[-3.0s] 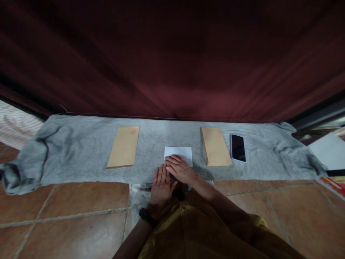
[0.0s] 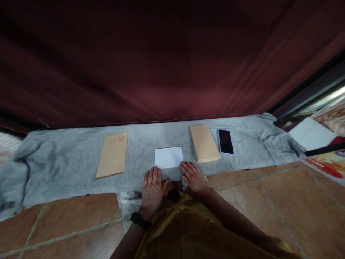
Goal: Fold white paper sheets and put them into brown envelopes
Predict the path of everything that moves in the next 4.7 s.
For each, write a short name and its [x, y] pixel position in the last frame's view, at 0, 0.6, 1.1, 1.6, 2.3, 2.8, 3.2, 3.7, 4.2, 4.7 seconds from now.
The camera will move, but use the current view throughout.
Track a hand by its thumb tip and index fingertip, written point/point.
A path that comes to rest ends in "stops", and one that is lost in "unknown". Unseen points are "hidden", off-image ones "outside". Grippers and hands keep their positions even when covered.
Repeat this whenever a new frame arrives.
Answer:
folded white paper sheet: [169, 158] [169, 157] [169, 158] [168, 159] [171, 159] [171, 158] [171, 158] [171, 158] [171, 158] [176, 145]
left hand: [165, 181]/[160, 169] [161, 170]/[156, 162] [159, 166]/[158, 162] [159, 160]/[157, 163] [166, 163]/[163, 159] [165, 160]/[163, 158] [165, 162]/[162, 155] [175, 163]/[169, 152] [170, 166]/[163, 155] [134, 169]/[126, 159]
right hand: [183, 177]/[179, 167] [184, 177]/[180, 167] [184, 173]/[180, 165] [188, 161]/[188, 152] [184, 162]/[183, 161] [180, 160]/[178, 162] [180, 160]/[178, 161] [179, 162]/[176, 159] [179, 161]/[177, 159] [186, 148]/[183, 148]

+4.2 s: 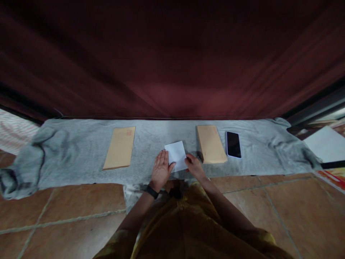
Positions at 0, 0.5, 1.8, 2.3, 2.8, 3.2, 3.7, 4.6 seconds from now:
folded white paper sheet: [176, 156] [182, 144] [179, 149] stops
brown envelope with red stamp box: [120, 147] [120, 147] [123, 148] [126, 151] [130, 154] stops
left hand: [174, 164]/[169, 152] [139, 163]/[133, 153] [116, 163]/[110, 160] unknown
right hand: [184, 160]/[182, 157] [192, 148]/[189, 147] [176, 161]/[173, 153] [175, 164]/[173, 155] [176, 164]/[173, 155] [171, 163]/[167, 156] [159, 164]/[155, 157] [160, 164]/[156, 157]

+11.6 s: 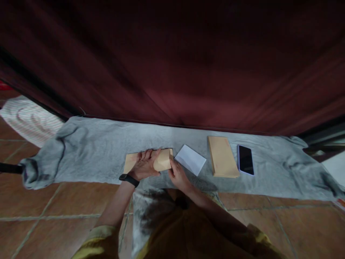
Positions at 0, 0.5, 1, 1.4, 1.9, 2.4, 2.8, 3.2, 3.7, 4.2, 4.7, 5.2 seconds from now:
folded white paper sheet: [191, 160] [189, 158] [189, 158] [188, 159] [189, 160] [189, 163] [187, 163] [186, 161] [186, 161] [185, 160] [183, 159] [180, 160]
right hand: [170, 170]/[168, 159] [196, 161]/[196, 152] [193, 162]/[194, 153] [194, 160]/[198, 153] [198, 158]/[197, 158] [197, 159]/[195, 158] [192, 156]/[188, 154] [190, 153]/[187, 152] [190, 153]/[186, 152] unknown

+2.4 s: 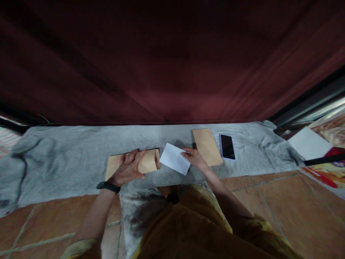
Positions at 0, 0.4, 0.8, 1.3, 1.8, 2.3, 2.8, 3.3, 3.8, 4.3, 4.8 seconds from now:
folded white paper sheet: [175, 159] [173, 160] [172, 158] [172, 158] [171, 157] [169, 157] [166, 158] [164, 159] [167, 161] stops
right hand: [182, 154]/[180, 153] [177, 152]/[173, 151] [175, 149]/[172, 149] [175, 149]/[171, 149] unknown

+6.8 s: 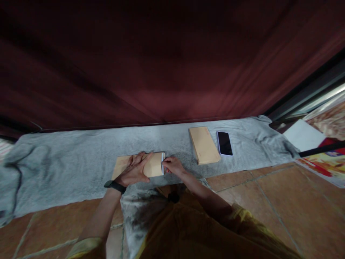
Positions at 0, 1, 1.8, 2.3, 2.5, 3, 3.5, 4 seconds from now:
left hand: [148, 180]/[151, 154] [147, 179]/[151, 154] [147, 179]/[151, 155] [148, 179]/[151, 156] [154, 178]/[155, 160] [156, 178]/[157, 164] [157, 178]/[157, 164] [163, 181]/[160, 165]
right hand: [163, 164]/[162, 167] [164, 167]/[161, 169] [163, 167]/[162, 170] [163, 168]/[161, 170] [163, 168]/[161, 169] [166, 170]/[164, 173] [161, 166]/[155, 164] [160, 159]/[155, 157]

